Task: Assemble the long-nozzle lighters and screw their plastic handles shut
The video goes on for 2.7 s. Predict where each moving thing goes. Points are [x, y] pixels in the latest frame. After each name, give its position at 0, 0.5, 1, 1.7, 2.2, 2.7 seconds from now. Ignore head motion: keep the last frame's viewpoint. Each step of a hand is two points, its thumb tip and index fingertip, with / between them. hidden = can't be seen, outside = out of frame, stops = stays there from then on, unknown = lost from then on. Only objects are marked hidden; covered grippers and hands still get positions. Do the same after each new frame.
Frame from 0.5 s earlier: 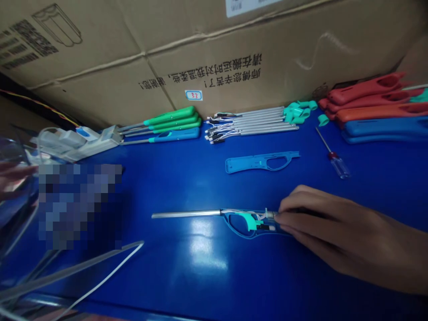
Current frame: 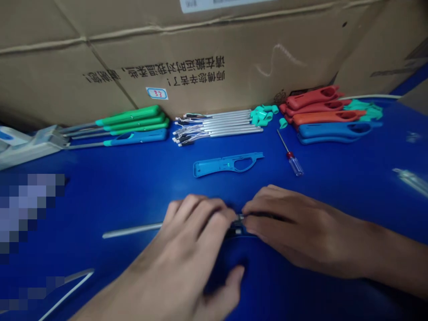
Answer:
open blue long-nozzle lighter assembly: [235, 226] [228, 224] [228, 222] stops
left hand: [208, 272]/[213, 238] [227, 231]/[223, 221] [225, 228]/[224, 220] [228, 230]/[232, 219] [229, 232]/[231, 222] [229, 230]/[230, 224]
right hand: [261, 229]/[251, 234] [261, 228]/[247, 229] [258, 224]/[243, 225] [259, 219]/[242, 220] [261, 217]/[239, 214] [259, 218]/[241, 219]

